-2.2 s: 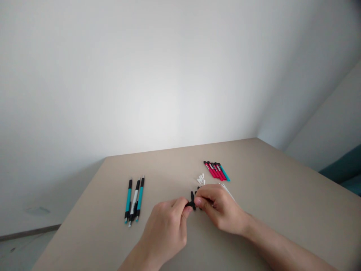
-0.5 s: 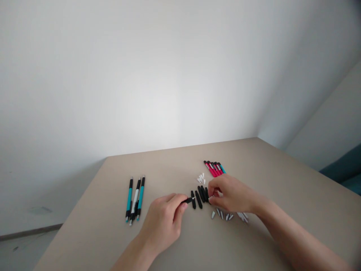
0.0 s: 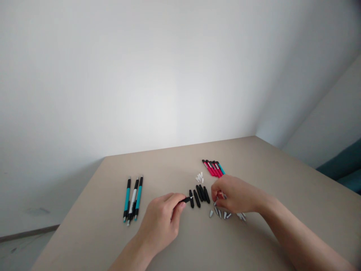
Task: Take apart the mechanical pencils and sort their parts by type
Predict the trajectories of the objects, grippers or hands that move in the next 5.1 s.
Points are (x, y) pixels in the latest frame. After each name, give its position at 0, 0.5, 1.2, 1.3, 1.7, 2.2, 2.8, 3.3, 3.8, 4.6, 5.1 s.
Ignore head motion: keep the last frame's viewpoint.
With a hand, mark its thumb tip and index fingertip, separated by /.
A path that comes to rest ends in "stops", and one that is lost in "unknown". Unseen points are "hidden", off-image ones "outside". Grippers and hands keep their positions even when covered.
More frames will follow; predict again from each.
teal pencil barrel with black clip: hidden hidden hidden (178, 208) (177, 205) (178, 207) (181, 204) (182, 206) (183, 213) (169, 190) (175, 203)
black pencil grip: (186, 199) (186, 200) (188, 202) (187, 204) (188, 201) (188, 203) (188, 202) (188, 208) (187, 215) (188, 204) (179, 238)
left hand: (182, 204)/(189, 201) (183, 204)/(189, 201) (186, 207)/(192, 204) (188, 208)/(191, 203) (185, 204)/(186, 207) (187, 206)/(187, 210) (187, 204)/(185, 215) (184, 205)/(184, 211) (179, 211)/(177, 220) (166, 181)/(168, 176) (178, 187)/(181, 189)
right hand: (222, 202)/(216, 204) (222, 199)/(221, 206) (196, 202)/(196, 206) (194, 202)/(196, 206) (196, 197)/(196, 205) (193, 198)/(199, 209) (192, 194)/(201, 209) (191, 207)/(200, 221) (191, 221)/(201, 234) (188, 199)/(185, 219) (176, 243)/(173, 253)

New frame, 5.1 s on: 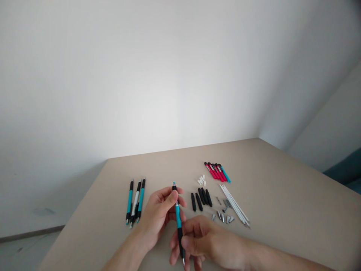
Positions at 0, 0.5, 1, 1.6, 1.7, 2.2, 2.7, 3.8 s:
teal pencil barrel with black clip: (177, 206) (179, 196) (185, 189) (178, 188) (180, 189) (181, 190) (178, 186) (159, 176)
black pencil grip: (181, 242) (184, 230) (187, 217) (186, 217) (184, 219) (187, 218) (189, 223) (193, 222)
thin white refill: hidden hidden hidden hidden hidden hidden (185, 209) (178, 200)
left hand: (180, 191)/(182, 193) (181, 200)/(186, 192) (184, 203)/(192, 201) (185, 204)/(187, 204) (186, 205)/(188, 203) (188, 205)/(191, 203) (187, 201)/(189, 198) (173, 184)/(171, 184)
right hand: (178, 247)/(175, 257) (181, 233)/(180, 241) (182, 222)/(186, 230) (185, 219)/(182, 225) (184, 220)/(182, 227) (183, 229)/(183, 227) (182, 225)/(188, 225) (187, 226)/(182, 223)

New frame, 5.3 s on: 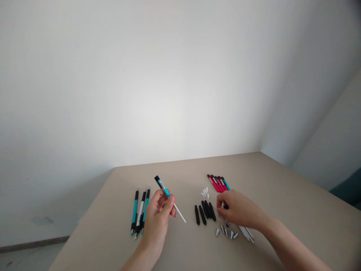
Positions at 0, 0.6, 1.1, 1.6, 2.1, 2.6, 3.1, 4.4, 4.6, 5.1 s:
teal pencil barrel with black clip: (162, 187) (163, 187) (163, 187) (165, 187) (165, 187) (157, 186) (173, 192) stops
black pencil grip: (226, 206) (226, 206) (223, 196) (206, 205) (188, 215) (172, 201) (187, 214) (193, 216) stops
thin white refill: (179, 213) (180, 214) (180, 215) (181, 216) (179, 217) (171, 211) (179, 223) (176, 222) stops
bunch of black pencil grips: (205, 212) (205, 212) (205, 212) (205, 212) (205, 212) (205, 212) (205, 212) (198, 214) (198, 213) (197, 217)
left hand: (175, 196)/(172, 195) (175, 196)/(173, 196) (176, 197)/(174, 197) (178, 197)/(175, 198) (178, 197)/(175, 198) (170, 192)/(166, 192) (181, 202)/(179, 201) (178, 202)/(178, 200) stops
right hand: (221, 207)/(219, 212) (223, 208)/(218, 208) (216, 194)/(217, 203) (199, 199)/(197, 206) (192, 209)/(191, 209) (193, 215)/(189, 209) (192, 222)/(185, 208) (197, 228)/(188, 209) (198, 224)/(189, 211) (193, 229)/(185, 214)

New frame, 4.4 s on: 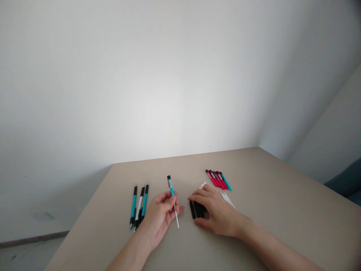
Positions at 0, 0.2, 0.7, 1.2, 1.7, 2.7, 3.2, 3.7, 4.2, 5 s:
teal pencil barrel with black clip: (170, 186) (170, 186) (170, 187) (170, 186) (171, 187) (180, 190) (177, 188) stops
thin white refill: (176, 216) (176, 216) (175, 216) (176, 216) (176, 217) (185, 226) (182, 223) stops
bunch of black pencil grips: (200, 210) (200, 209) (199, 212) (202, 209) (204, 209) (196, 204) (197, 206) (197, 207) (197, 209) (200, 208)
left hand: (177, 197)/(177, 196) (177, 197)/(177, 195) (177, 198)/(177, 195) (177, 197)/(177, 195) (179, 198)/(178, 196) (189, 203)/(187, 201) (186, 199)/(183, 199) stops
right hand: (197, 222)/(188, 203) (197, 218)/(188, 206) (193, 223)/(185, 208) (197, 221)/(190, 207) (206, 221)/(191, 206) (195, 224)/(188, 201) (194, 226)/(190, 204) (195, 226)/(187, 203) (194, 227)/(186, 207) (197, 225)/(192, 210)

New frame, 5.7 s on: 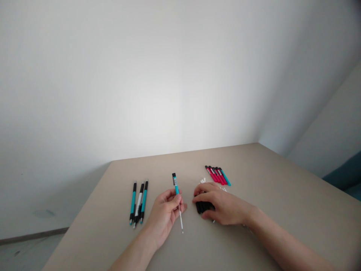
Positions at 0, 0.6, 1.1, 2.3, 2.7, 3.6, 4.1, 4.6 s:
right hand: (204, 218)/(192, 206) (201, 219)/(192, 207) (200, 216)/(192, 206) (212, 213)/(191, 187) (218, 211)/(191, 187) (216, 208)/(193, 185) (217, 208)/(193, 186) (219, 209)/(194, 188)

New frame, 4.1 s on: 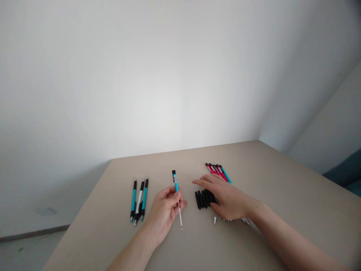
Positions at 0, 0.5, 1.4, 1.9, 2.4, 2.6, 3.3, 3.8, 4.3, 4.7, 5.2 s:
teal pencil barrel with black clip: (175, 181) (176, 181) (175, 181) (175, 181) (175, 181) (175, 181) (177, 179) (176, 179) (171, 180) (171, 183) (167, 188)
thin white refill: (180, 215) (180, 215) (180, 215) (180, 215) (180, 215) (180, 215) (185, 212) (186, 217) (188, 222) (195, 225) (213, 201)
right hand: (217, 204)/(193, 183) (219, 205)/(194, 186) (219, 205)/(195, 185) (221, 206)/(195, 186) (220, 205)/(196, 186) (219, 204)/(195, 186) (202, 236)/(181, 238) (208, 244)/(187, 254) (207, 237)/(185, 245) (197, 223)/(186, 229) (208, 197)/(197, 179)

